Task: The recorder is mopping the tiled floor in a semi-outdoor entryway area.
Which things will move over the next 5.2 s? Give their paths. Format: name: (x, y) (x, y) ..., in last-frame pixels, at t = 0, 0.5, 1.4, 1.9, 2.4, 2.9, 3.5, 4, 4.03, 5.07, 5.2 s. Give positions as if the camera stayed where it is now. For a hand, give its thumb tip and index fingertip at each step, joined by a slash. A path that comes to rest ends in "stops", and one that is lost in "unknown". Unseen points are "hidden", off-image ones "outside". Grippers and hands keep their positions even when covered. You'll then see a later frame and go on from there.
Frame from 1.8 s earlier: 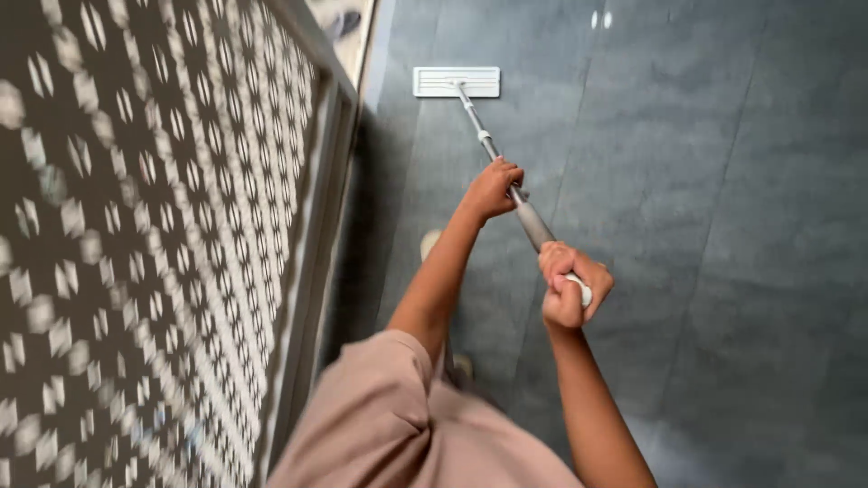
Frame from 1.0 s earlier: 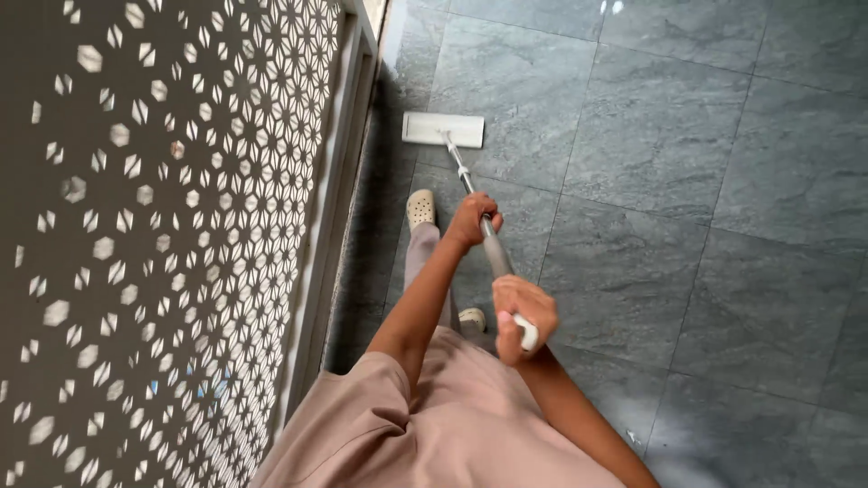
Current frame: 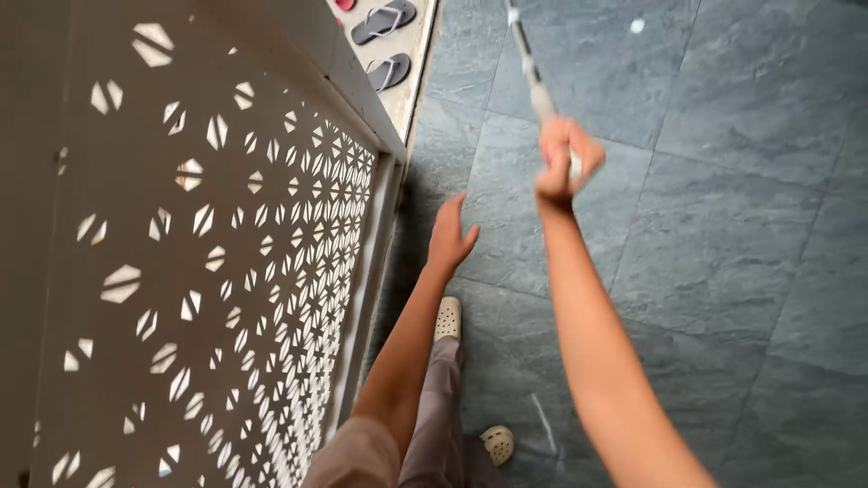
flat mop with white head and metal pole: (529, 68) (522, 344) (526, 414) outside outside outside outside outside outside outside outside
left hand: (476, 226)/(462, 192) (536, 300)/(522, 300) (529, 349)/(522, 354) outside outside outside outside outside outside outside outside
right hand: (557, 141)/(559, 156) outside (668, 473)/(681, 480) outside outside outside outside outside outside outside outside

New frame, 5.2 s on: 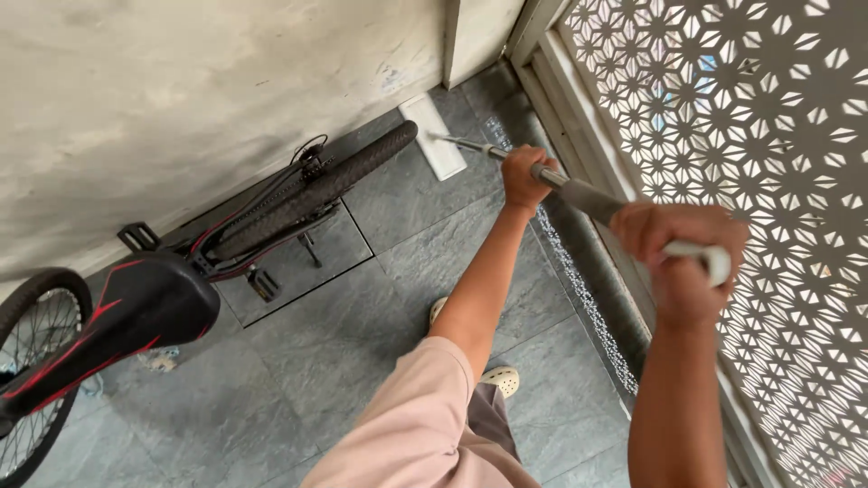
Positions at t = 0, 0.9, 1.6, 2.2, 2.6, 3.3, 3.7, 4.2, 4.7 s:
flat mop with white head and metal pole: (545, 175) (553, 205) (658, 92) (597, 113) (505, 160) (487, 212) (456, 214) (510, 238) (635, 228)
left hand: (552, 158)/(539, 168) (547, 187)/(534, 200) (649, 106)/(640, 110) (591, 131)/(581, 131) (508, 158)/(496, 168) (499, 201)/(489, 214) (460, 202)/(454, 209) (514, 238)/(501, 234) (633, 239)/(622, 227)
right hand: (664, 279)/(667, 269) (705, 308)/(704, 298) (796, 116)/(797, 128) (829, 95)/(836, 97) (697, 147)/(698, 146) (680, 227)/(672, 219) (614, 201)/(615, 214) (671, 274)/(666, 281) (759, 354)/(775, 340)

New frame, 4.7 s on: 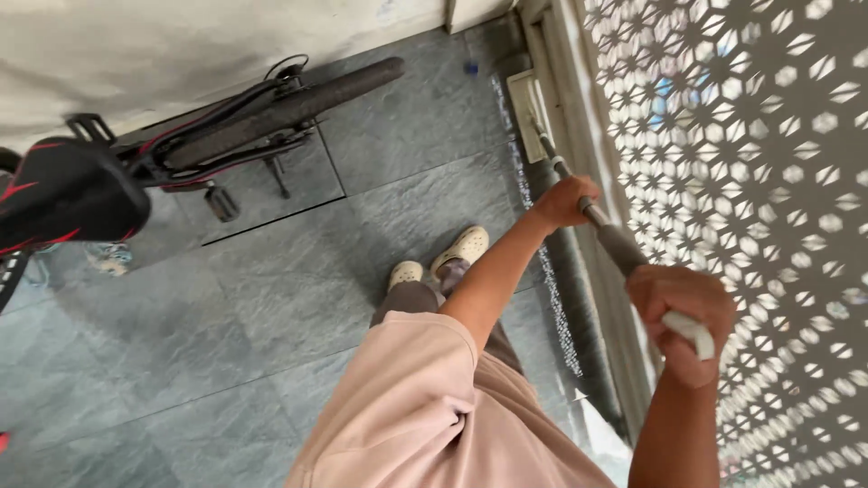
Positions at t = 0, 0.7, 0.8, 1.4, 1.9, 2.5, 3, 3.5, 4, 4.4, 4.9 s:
flat mop with white head and metal pole: (589, 207) (331, 321) (347, 325) (547, 350) (463, 420) outside outside outside (454, 346) (487, 437) outside
small blue bottle cap: (471, 68) (142, 326) (124, 350) (184, 300) stops
left hand: (591, 222)/(584, 208) (376, 293)/(360, 299) (386, 297)/(369, 302) (562, 326)/(551, 322) (470, 372)/(456, 369) (498, 430)/(493, 424) outside outside (439, 304)/(446, 295) (477, 376)/(474, 372) outside
right hand: (654, 338)/(672, 327) (388, 449)/(398, 430) (397, 463)/(408, 447) outside outside outside outside outside (469, 446)/(462, 443) outside outside

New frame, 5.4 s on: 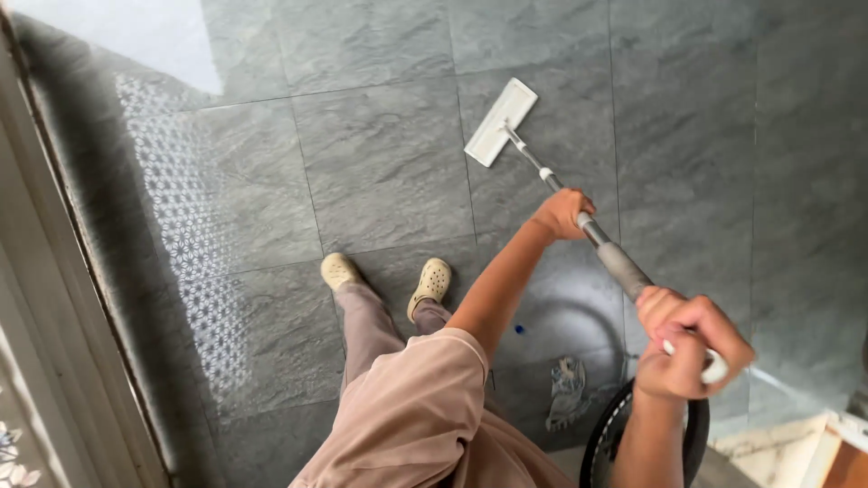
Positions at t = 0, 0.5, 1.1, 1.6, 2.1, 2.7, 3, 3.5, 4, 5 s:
flat mop with white head and metal pole: (586, 222) (456, 206) (206, 385) (267, 305) (609, 203) (447, 276) (250, 353) (199, 412) (473, 295) (520, 364)
left hand: (589, 230)/(584, 221) (467, 211)/(464, 198) (250, 352)/(255, 363) (302, 269)/(301, 275) (603, 205)/(591, 196) (462, 262)/(456, 254) (270, 303)/(275, 314) (226, 337)/(220, 356) (459, 235)/(450, 243) (474, 291)/(483, 298)
right hand: (679, 329)/(675, 342) (628, 270)/(632, 273) (157, 381)/(175, 364) (293, 343)/(307, 333) (786, 293)/(779, 306) (608, 329)/(604, 325) (280, 379)/(289, 373) (193, 456)/(190, 452) (613, 331)/(634, 313) (712, 455)/(716, 419)

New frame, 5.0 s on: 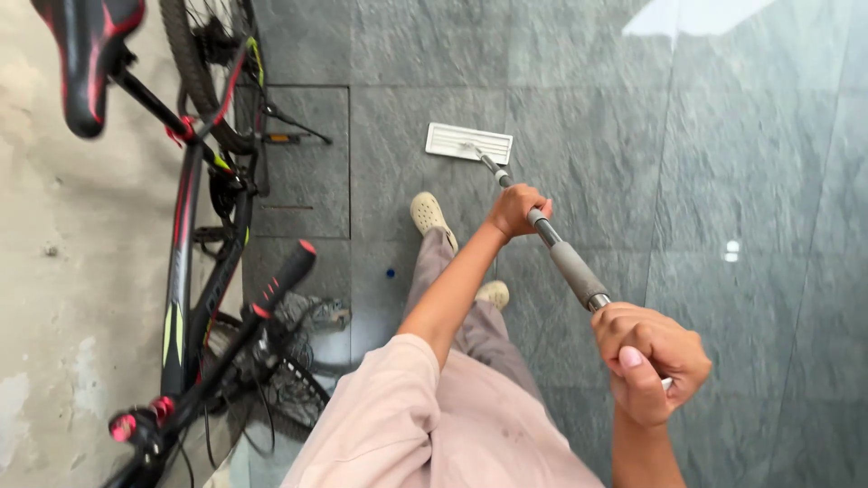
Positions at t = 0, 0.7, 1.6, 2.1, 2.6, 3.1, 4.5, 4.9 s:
flat mop with white head and metal pole: (538, 220) outside (474, 142) (369, 72) (468, 158) (536, 239) (320, 222) (404, 270)
left hand: (549, 202)/(536, 211) outside (497, 136)/(488, 145) (400, 78)/(391, 82) (489, 150)/(478, 151) (537, 206)/(532, 215) (347, 203)/(338, 203) (421, 243)/(417, 255)
right hand: (625, 354)/(633, 367) outside (569, 199)/(561, 199) (428, 99)/(425, 103) (572, 219)/(565, 216) (723, 313)/(702, 307) (393, 279)/(403, 277) (512, 314)/(524, 314)

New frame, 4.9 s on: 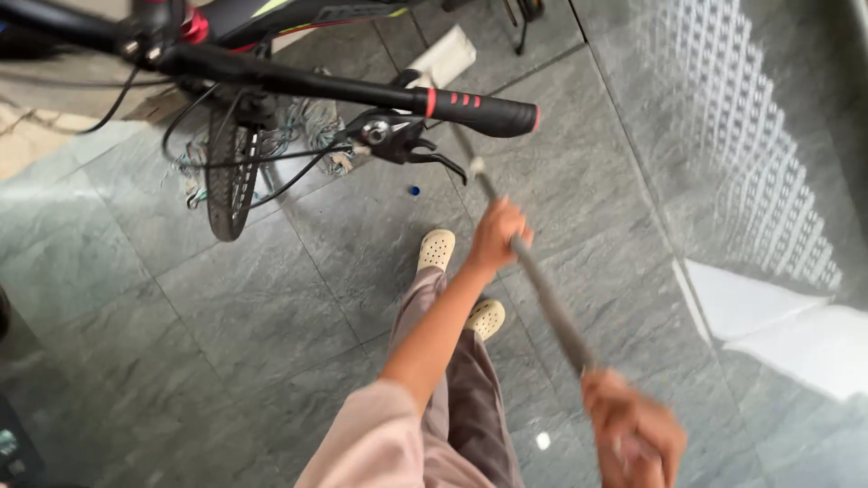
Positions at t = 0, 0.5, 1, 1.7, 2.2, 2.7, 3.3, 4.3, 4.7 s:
flat mop with white head and metal pole: (517, 244) (453, 195) (385, 243) (348, 292) (469, 279) (471, 362) (403, 422) (308, 360) (273, 234)
small blue bottle cap: (414, 190) (414, 190) (414, 190) (414, 190) (414, 190) (414, 190) (313, 381) hidden hidden
striped grey-blue rag: (323, 129) (323, 129) (323, 129) (240, 258) (339, 211) stops
left hand: (528, 233)/(513, 237) (467, 185)/(455, 180) (413, 221)/(397, 226) (391, 258)/(376, 266) (509, 260)/(488, 261) (517, 316)/(497, 320) (462, 359)/(452, 357) (385, 307)/(372, 308) (334, 204)/(322, 205)
right hand: (624, 442)/(613, 443) (522, 329)/(522, 326) (438, 387)/(439, 382) (411, 482)/(416, 466) outside outside outside outside (252, 409)/(261, 391)

